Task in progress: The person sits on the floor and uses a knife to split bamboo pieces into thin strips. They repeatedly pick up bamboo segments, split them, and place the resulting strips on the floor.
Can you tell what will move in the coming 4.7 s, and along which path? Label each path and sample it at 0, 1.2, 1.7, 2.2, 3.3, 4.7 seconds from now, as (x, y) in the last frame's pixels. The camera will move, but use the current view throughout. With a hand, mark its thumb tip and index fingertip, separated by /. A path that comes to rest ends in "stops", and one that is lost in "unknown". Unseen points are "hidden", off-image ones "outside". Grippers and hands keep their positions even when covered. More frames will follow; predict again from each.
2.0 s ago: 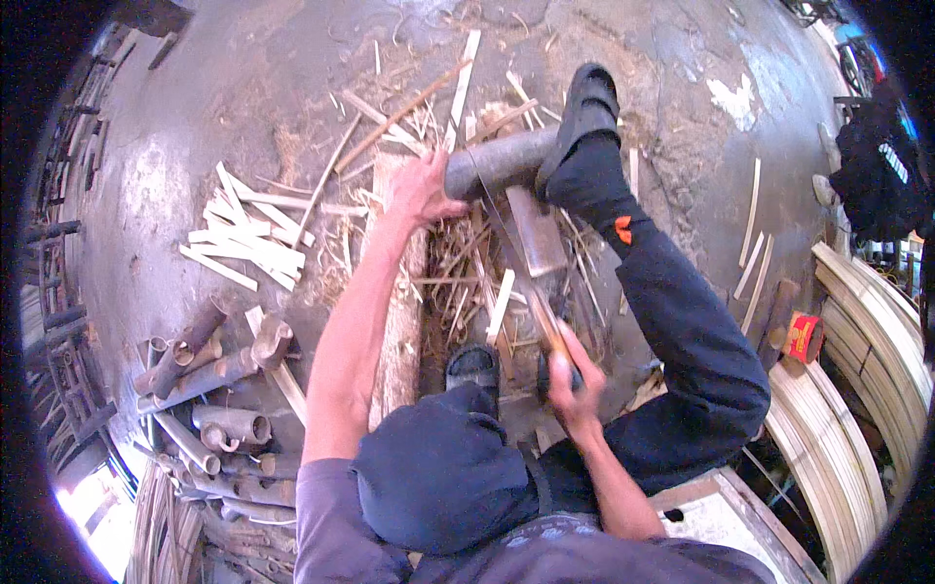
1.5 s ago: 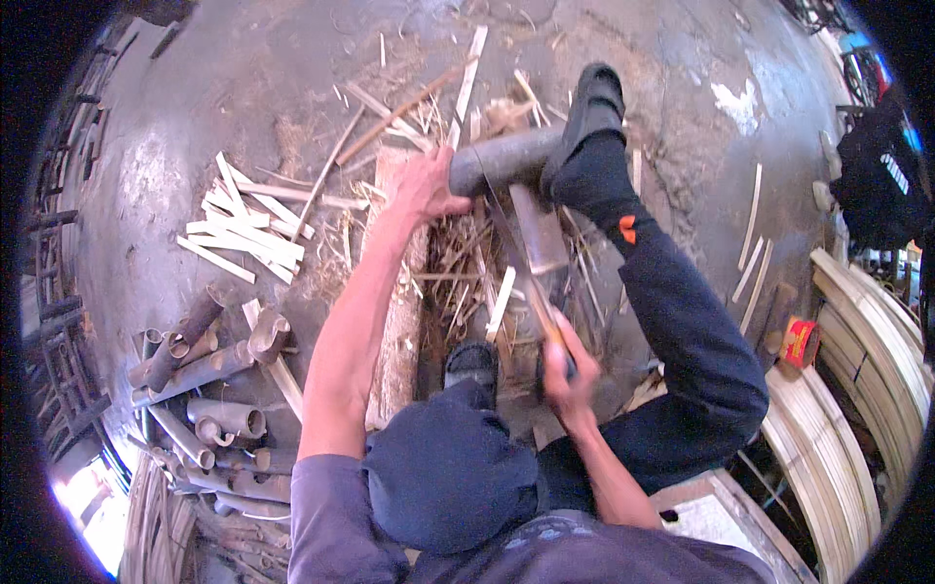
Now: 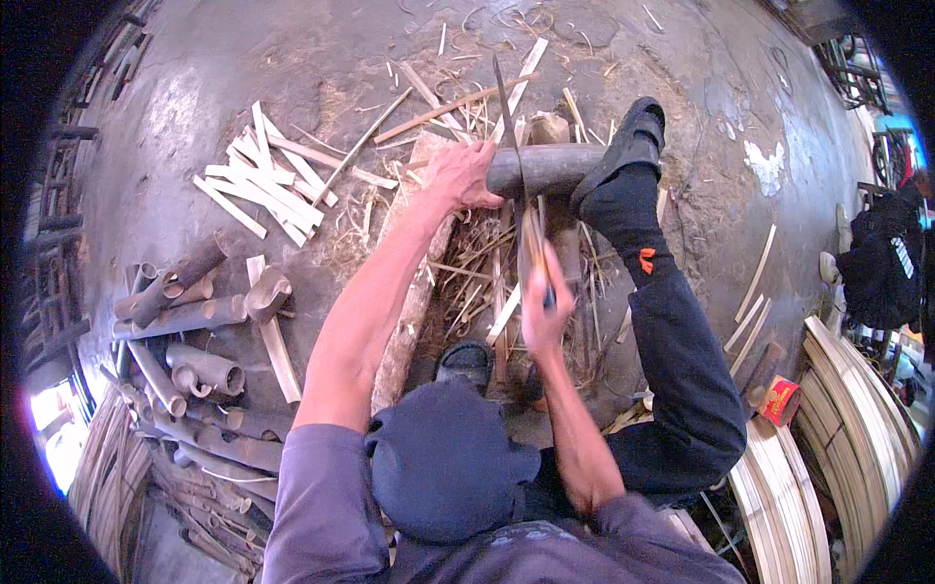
hand saw with wooden handle: (522, 190) (533, 292) (533, 299) (536, 303) (518, 216) (550, 193)
dark bamboo tube: (552, 169) (549, 169) (543, 170) (544, 169) (550, 168) (525, 157)
left hand: (498, 203)/(483, 152) (493, 202)/(484, 152) (492, 204)/(482, 153) (494, 205)/(484, 152) (499, 202)/(489, 149) (380, 324)/(327, 289)
right hand: (543, 290)/(553, 264) (555, 360)/(559, 334) (558, 389)/(567, 360) (558, 391)/(563, 365) (546, 299)/(554, 272) (624, 308)/(629, 267)

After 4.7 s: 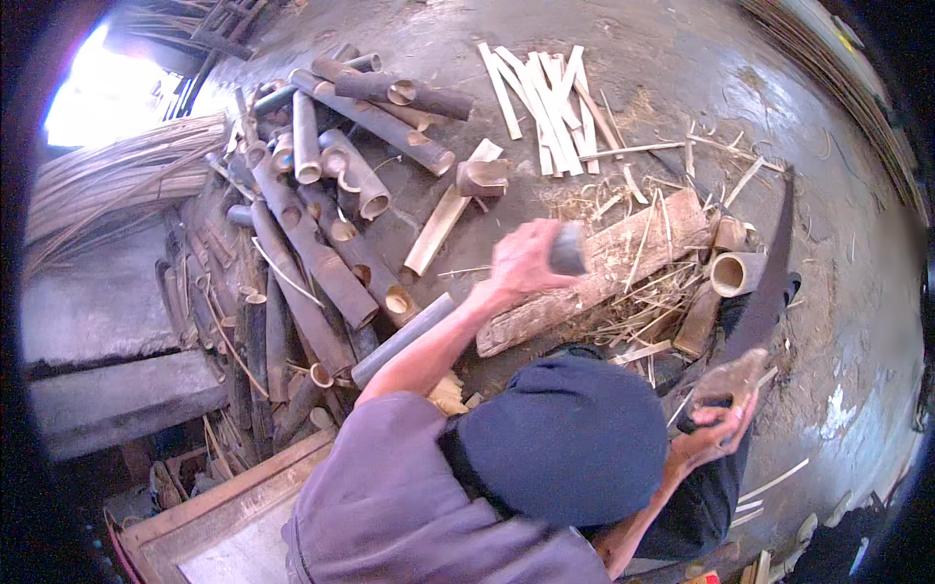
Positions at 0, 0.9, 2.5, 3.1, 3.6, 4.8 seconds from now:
hand saw with wooden handle: (760, 310) (743, 524) (677, 576) stops
dark bamboo tube: (739, 273) (739, 273) (592, 197) (614, 239) (623, 253) (632, 252)
short bamboo end piece: (567, 248) (402, 211) stops
long machete knife: hidden hidden (635, 420) (649, 340) (641, 255) (630, 266)
left hand: (578, 281)/(561, 220) (652, 252)/(648, 210) (552, 125)/(545, 129) (609, 272)/(621, 201) (618, 284)/(619, 218) (614, 243)/(612, 216)
right hand: (742, 412)/(755, 392) (700, 572)/(713, 569) (634, 402)/(661, 402) (599, 396)/(639, 373) (610, 335)/(622, 324) (620, 328)/(638, 323)

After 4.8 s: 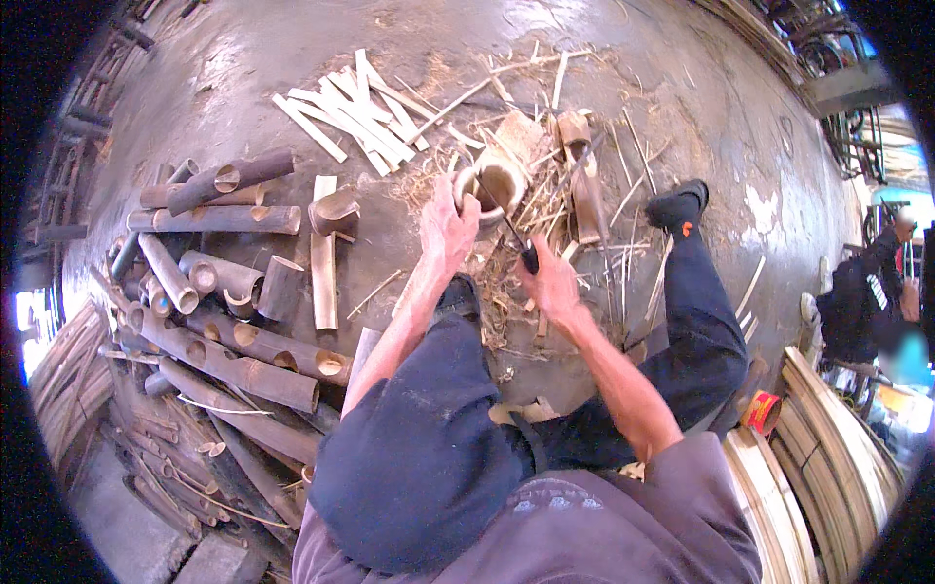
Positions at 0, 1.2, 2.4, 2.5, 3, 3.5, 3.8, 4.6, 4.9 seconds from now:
dark bamboo tube: (489, 193) (475, 172) (502, 188) (497, 189) (491, 187) (491, 187) (490, 187) (484, 190) (483, 199)
long machete knife: (497, 207) (498, 218) (538, 178) (526, 178) (494, 182) (498, 182) (497, 182) (486, 188) (484, 192)
left hand: (470, 195)/(455, 175) (456, 148)/(444, 150) (498, 224)/(497, 209) (493, 224)/(492, 211) (487, 225)/(484, 210) (485, 224)/(481, 208) (485, 224)/(481, 210) (480, 218)/(473, 210) (478, 246)/(469, 219)
right hand: (521, 261)/(534, 247) (508, 280)/(517, 275) (540, 257)/(543, 244) (534, 260)/(533, 251) (509, 252)/(510, 252) (515, 249)/(516, 256) (509, 249)/(510, 258) (501, 255)/(514, 239) (501, 262)/(511, 253)

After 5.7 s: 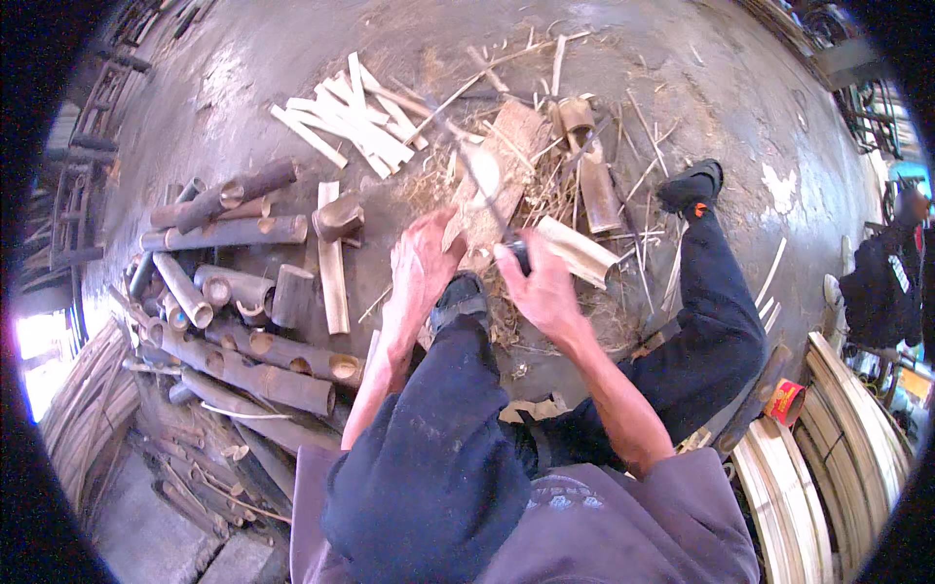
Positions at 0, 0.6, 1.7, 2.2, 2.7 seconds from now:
dark bamboo tube: (479, 178) (478, 185) (533, 193) stops
long machete knife: (482, 194) (474, 174) (484, 200) (403, 283) (399, 275)
narrow bamboo strip: hidden hidden (391, 229) (415, 247) (422, 243)
left hand: (462, 239)/(452, 211) (475, 240)/(460, 208) (385, 228)/(396, 228) (395, 264)/(423, 266) (436, 278)/(434, 273)
right hand: (504, 253)/(516, 243) (496, 246)/(511, 248) (515, 268)/(520, 244) (481, 274)/(476, 254) (473, 282)/(479, 266)

